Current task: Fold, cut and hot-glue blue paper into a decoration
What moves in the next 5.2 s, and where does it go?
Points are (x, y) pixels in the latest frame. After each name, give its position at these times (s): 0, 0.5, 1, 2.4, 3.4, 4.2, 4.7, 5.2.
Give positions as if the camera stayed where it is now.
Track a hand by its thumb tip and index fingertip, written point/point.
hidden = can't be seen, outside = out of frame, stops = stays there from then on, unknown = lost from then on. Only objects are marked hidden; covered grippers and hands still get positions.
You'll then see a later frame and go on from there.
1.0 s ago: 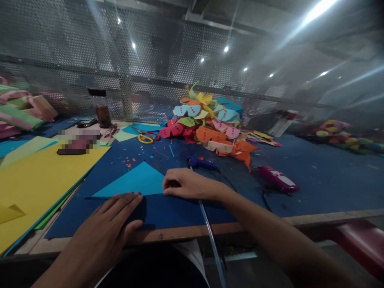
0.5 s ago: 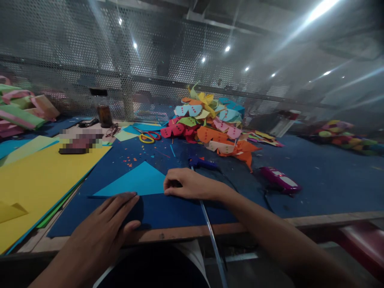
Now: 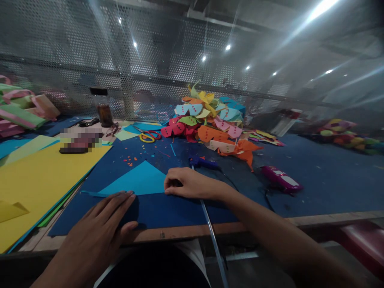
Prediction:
left hand: (135, 224)/(135, 197) (133, 232)/(130, 198) (127, 231)/(126, 198) (112, 222)/(117, 197) (128, 194)/(128, 196) (131, 197)/(126, 199) (129, 194)/(123, 199) (127, 192)/(122, 193)

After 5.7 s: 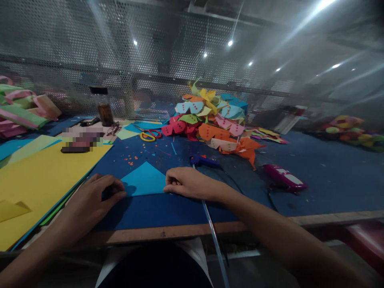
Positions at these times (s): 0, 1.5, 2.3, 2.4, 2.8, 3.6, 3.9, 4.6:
left hand: (126, 191)/(121, 191) (123, 191)/(123, 193) (119, 191)/(123, 195) (118, 191)/(124, 194) (119, 191)/(115, 193) (114, 193)/(109, 198) (114, 191)/(109, 195) (114, 191)/(110, 186)
right hand: (164, 191)/(171, 188) (175, 189)/(169, 190) stops

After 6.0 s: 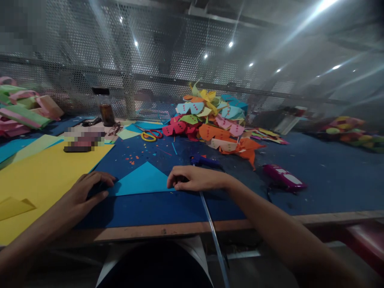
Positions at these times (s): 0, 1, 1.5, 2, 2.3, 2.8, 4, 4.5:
left hand: (110, 189)/(111, 186) (110, 189)/(111, 186) (110, 188)/(111, 185) (109, 188)/(112, 185) (105, 188)/(111, 184) (104, 189)/(110, 185) (102, 187)/(114, 186) (101, 185)/(115, 185)

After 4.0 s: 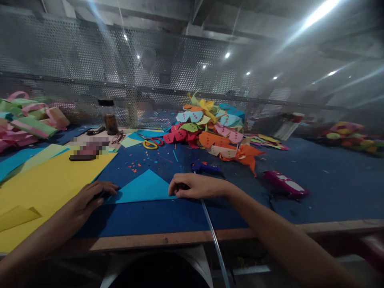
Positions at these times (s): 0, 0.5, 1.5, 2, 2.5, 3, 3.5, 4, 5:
left hand: (104, 195)/(116, 194) (103, 193)/(117, 193) (140, 196)/(139, 202) (140, 195)/(139, 201) (138, 196)/(138, 199) (139, 202)/(149, 205) (143, 210)/(150, 203) (142, 211)/(150, 202) (141, 208)/(147, 203)
right hand: (178, 196)/(171, 197) (178, 196)/(171, 197) (167, 197)/(167, 197) (153, 200)/(159, 198) (154, 198)/(159, 196) (156, 196)/(158, 196) (164, 197)/(160, 196) (172, 198)/(167, 195) (183, 199)/(174, 196)

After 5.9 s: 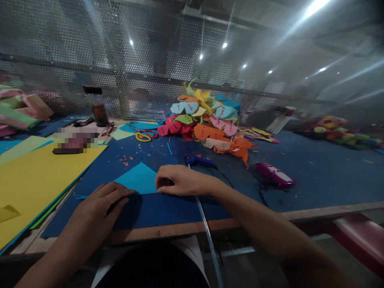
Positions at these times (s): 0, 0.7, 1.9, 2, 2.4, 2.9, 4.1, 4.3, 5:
left hand: (130, 196)/(135, 193) (121, 211)/(127, 201) (97, 213)/(103, 196) (94, 208)/(100, 195) (98, 193)/(97, 196) (86, 194)/(95, 188) (122, 193)/(125, 196) (121, 191)/(122, 195) (125, 189)/(121, 198)

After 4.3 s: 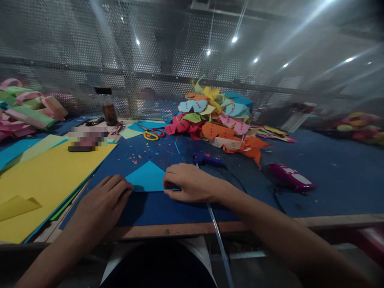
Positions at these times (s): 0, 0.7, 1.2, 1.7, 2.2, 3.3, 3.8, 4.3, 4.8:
left hand: (131, 189)/(132, 193) (134, 187)/(130, 195) (129, 186)/(128, 191) (128, 187)/(129, 191) (120, 187)/(129, 192) (125, 211)/(131, 193) (128, 212)/(133, 195) (135, 216)/(135, 194) (144, 218)/(143, 191)
right hand: (168, 191)/(168, 191) (165, 189)/(167, 190) (165, 187)/(167, 188) (167, 187)/(167, 188) (174, 186)/(169, 188) (175, 186)/(169, 188) (177, 185)/(169, 187) (179, 186)/(169, 188) (169, 189)/(163, 189)

